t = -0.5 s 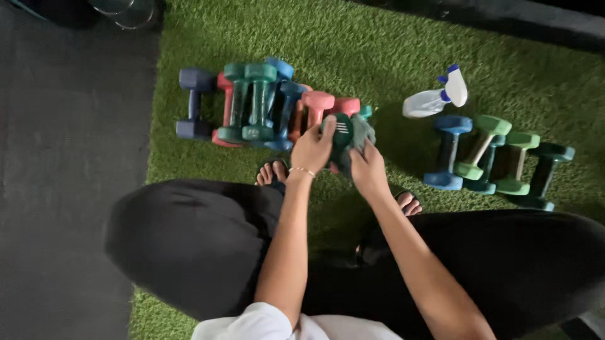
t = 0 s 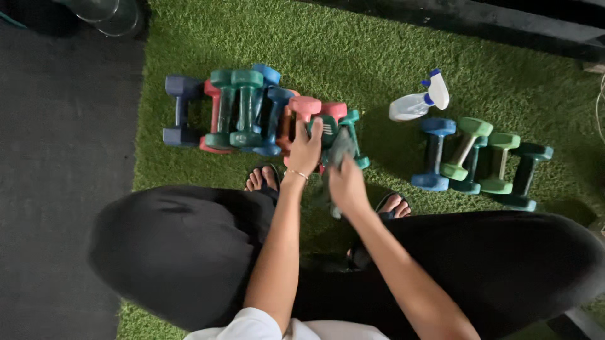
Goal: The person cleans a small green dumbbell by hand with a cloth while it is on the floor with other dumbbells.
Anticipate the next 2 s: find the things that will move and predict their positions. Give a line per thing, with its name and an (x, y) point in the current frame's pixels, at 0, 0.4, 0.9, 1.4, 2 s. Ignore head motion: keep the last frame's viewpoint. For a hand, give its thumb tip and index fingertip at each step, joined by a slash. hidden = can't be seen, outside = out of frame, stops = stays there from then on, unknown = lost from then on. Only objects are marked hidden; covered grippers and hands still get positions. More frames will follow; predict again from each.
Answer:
left hand: (320, 110)/(312, 113) (328, 120)/(324, 115) (319, 115)/(314, 128) (328, 116)/(325, 134) (309, 120)/(311, 124)
right hand: (331, 164)/(329, 154) (338, 149)/(347, 135) (329, 161)/(334, 148) (339, 154)/(343, 150) (332, 157)/(332, 152)

